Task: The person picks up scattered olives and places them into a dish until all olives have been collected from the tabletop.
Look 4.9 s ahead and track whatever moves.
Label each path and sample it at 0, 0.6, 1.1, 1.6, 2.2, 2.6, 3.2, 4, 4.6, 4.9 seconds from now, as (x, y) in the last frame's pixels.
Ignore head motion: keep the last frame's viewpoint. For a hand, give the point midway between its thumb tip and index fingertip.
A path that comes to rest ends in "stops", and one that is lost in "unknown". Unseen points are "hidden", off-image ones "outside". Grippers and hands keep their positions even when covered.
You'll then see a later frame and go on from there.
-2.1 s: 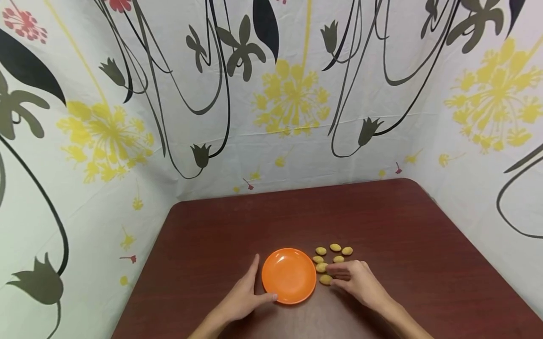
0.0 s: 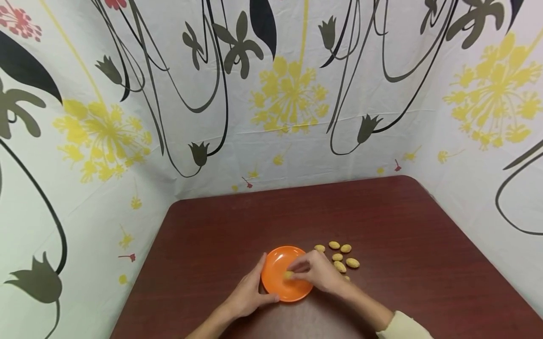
yellow-green olive: (290, 276) (280, 284) stops
right hand: (292, 274) (282, 283) (282, 285) (284, 284) (309, 261) (318, 262) stops

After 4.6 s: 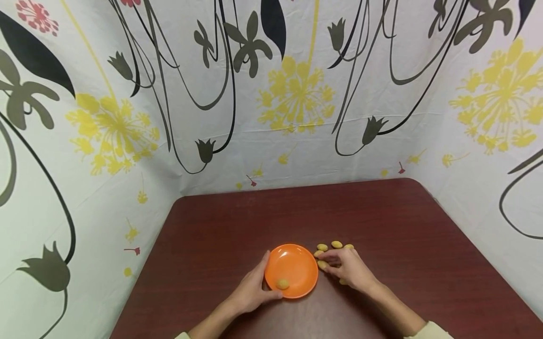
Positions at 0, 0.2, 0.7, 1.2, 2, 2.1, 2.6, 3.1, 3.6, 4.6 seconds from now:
yellow-green olive: (322, 265) (322, 265) (323, 265) (323, 264) (321, 260) (319, 260) (310, 260) (297, 263) (284, 271) (279, 275)
right hand: (324, 262) (324, 263) (324, 265) (324, 263) (324, 259) (322, 258) (313, 259) (299, 262) (285, 270) (282, 273)

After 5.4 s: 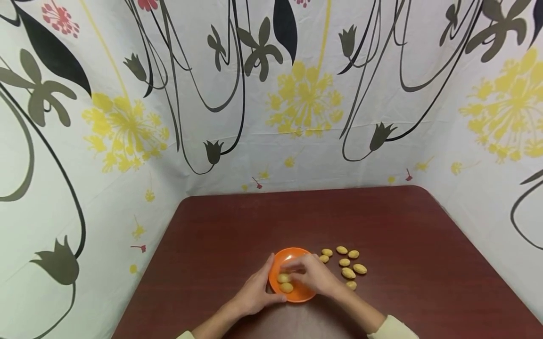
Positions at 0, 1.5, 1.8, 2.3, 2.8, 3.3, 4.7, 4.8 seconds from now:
yellow-green olive: (327, 251) (327, 251) (328, 255) (328, 254) (327, 252) (319, 243) (282, 269) (281, 269)
right hand: (288, 273) (331, 251) (330, 254) (331, 254) (331, 251) (322, 242) (285, 269) (285, 269)

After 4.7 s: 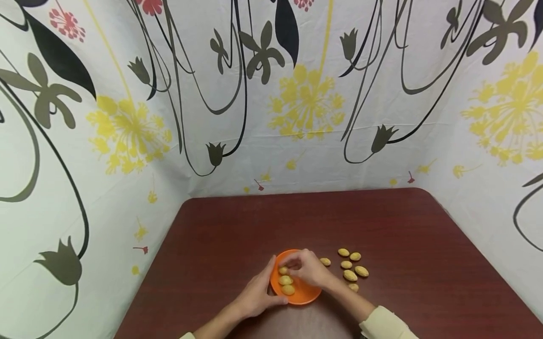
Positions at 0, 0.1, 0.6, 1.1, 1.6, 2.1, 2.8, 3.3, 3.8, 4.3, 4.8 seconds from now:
yellow-green olive: (325, 262) (325, 262) (325, 262) (325, 262) (325, 262) (325, 262) (325, 262) (325, 261) (325, 259) (317, 253) (294, 258)
right hand: (286, 270) (286, 270) (287, 270) (308, 246) (328, 248) (328, 255) (329, 260) (330, 259) (330, 257) (322, 251) (299, 255)

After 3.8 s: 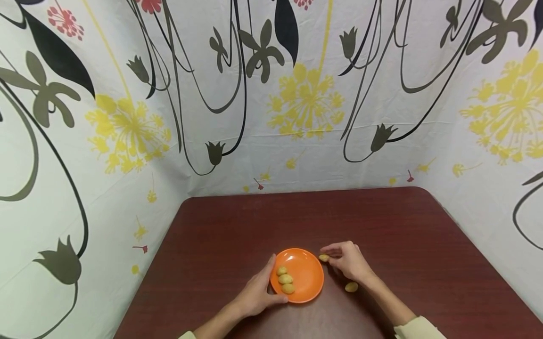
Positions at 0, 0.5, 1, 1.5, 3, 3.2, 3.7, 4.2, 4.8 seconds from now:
yellow-green olive: (324, 258) (316, 252) (294, 257) (284, 263) stops
right hand: (329, 255) (321, 250) (298, 254) (288, 259) (292, 259) (295, 259) (306, 250) (327, 243) (346, 241)

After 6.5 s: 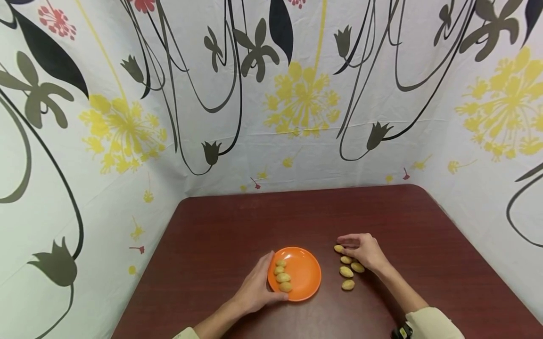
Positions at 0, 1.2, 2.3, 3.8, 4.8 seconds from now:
yellow-green olive: (339, 249) (335, 241) (294, 250) (287, 258) (288, 257)
right hand: (345, 246) (340, 240) (298, 249) (291, 256) (311, 241)

